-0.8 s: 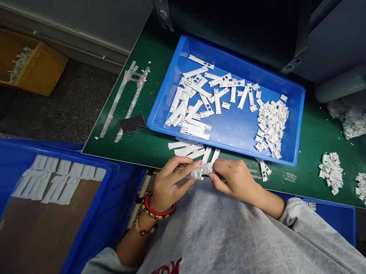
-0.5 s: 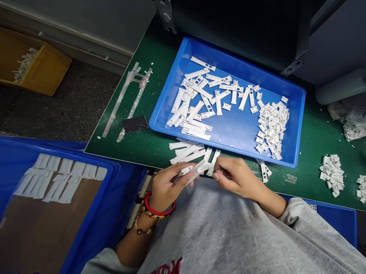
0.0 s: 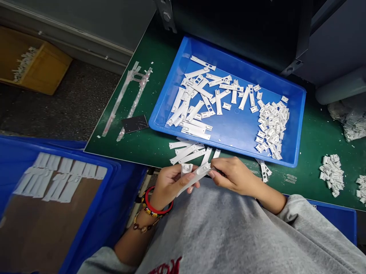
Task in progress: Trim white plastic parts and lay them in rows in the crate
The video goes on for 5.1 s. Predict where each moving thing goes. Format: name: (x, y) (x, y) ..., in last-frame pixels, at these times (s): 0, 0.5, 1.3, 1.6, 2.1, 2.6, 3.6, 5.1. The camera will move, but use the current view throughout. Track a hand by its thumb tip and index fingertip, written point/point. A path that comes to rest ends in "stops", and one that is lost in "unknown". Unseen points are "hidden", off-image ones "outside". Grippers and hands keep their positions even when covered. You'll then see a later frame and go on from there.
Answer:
green trimming knife: hidden hidden (211, 162) (219, 160) (217, 167) (249, 162) (227, 165) (234, 165)
white plastic strip with holes: (194, 179) (198, 169) (197, 163) (199, 171) (198, 188) (235, 169) (249, 165) (249, 165)
bunch of white plastic strips: (188, 151) (188, 151) (188, 151) (188, 151) (188, 151) (188, 151) (193, 154) (172, 177)
left hand: (196, 173)/(200, 175) (189, 154)/(195, 148) (196, 165)/(204, 168) (204, 170)/(207, 166) (207, 173)/(203, 181) (202, 163)/(190, 143) (188, 156)/(189, 150) (194, 160)/(190, 161)
right hand: (207, 172)/(217, 180) (217, 158)/(225, 165) (208, 169)/(206, 164) (209, 164)/(205, 160) (204, 165)/(201, 165) (243, 162)/(240, 162) (227, 168)/(226, 164) (205, 168)/(200, 153)

